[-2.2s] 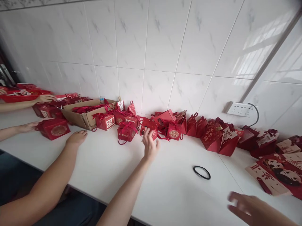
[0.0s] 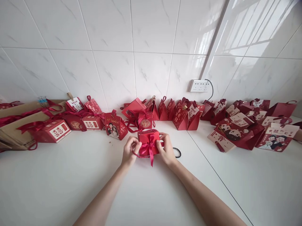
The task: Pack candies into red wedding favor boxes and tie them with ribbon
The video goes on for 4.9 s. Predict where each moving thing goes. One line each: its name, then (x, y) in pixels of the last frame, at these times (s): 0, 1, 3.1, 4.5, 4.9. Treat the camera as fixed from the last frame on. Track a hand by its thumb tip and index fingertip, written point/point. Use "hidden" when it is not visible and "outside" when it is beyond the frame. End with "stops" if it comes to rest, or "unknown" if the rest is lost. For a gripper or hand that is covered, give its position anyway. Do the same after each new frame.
left hand: (140, 143)/(138, 147) (140, 154)/(147, 146) (150, 147)/(139, 133) (146, 146)/(141, 148) (142, 142)/(138, 147)
right hand: (158, 140)/(159, 140) (159, 140)/(160, 143) (153, 159)/(157, 162) unknown

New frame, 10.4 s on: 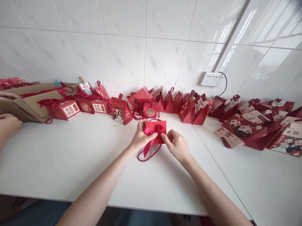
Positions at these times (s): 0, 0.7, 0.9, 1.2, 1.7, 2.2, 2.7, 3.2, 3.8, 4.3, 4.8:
right hand: (163, 133)/(169, 141) (165, 131)/(170, 137) (167, 130)/(169, 136) (165, 131)/(167, 135) (168, 129)/(168, 136) (168, 128)/(171, 136) (158, 146)/(167, 120) (156, 149)/(164, 122) (158, 145)/(165, 123) unknown

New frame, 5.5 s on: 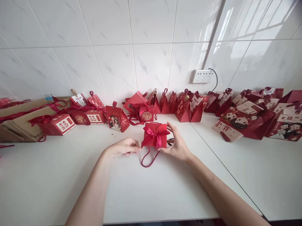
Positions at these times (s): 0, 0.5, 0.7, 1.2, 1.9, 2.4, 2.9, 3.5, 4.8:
red favor box with gold emblem and pink bow: (155, 136) (152, 136) (153, 136) (155, 134) (155, 133) (166, 134) (158, 135) (233, 171) hidden
left hand: (143, 148)/(138, 150) (145, 130)/(143, 132) (145, 132)/(144, 135) (157, 143)/(158, 143) (147, 144)/(147, 137) (144, 140)/(147, 136) (138, 136)/(145, 134) (178, 157)/(174, 143) outside
right hand: (157, 149)/(166, 121) (155, 149)/(163, 123) (155, 149)/(163, 123) (156, 147)/(167, 122) (157, 144)/(167, 122) (173, 129)/(160, 135) (176, 136)/(167, 123) (232, 194)/(275, 161) unknown

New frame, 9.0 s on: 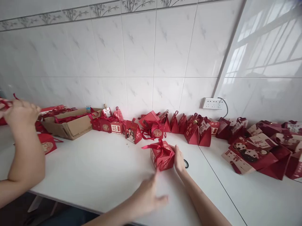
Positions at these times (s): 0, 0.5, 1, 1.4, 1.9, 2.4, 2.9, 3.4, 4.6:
red favor box with cream label and dark red bow: (162, 156) (160, 163) (161, 152) (160, 150) (161, 153) (160, 151) (160, 150) (159, 150) (161, 143)
left hand: (167, 194)/(164, 171) (154, 139)/(158, 139) (156, 151)/(154, 141) (157, 149)/(153, 145) (155, 147)/(153, 150) (152, 144)/(149, 149) (151, 144)/(150, 149) (151, 143)/(149, 149) (156, 149)/(156, 149)
right hand: (176, 144)/(168, 146) (172, 146)/(168, 143) (174, 144)/(167, 143) (169, 148)/(167, 144) (169, 148)/(171, 150) (166, 149)/(169, 152) (169, 144)/(166, 151) (169, 145)/(166, 149) (160, 155)/(171, 138)

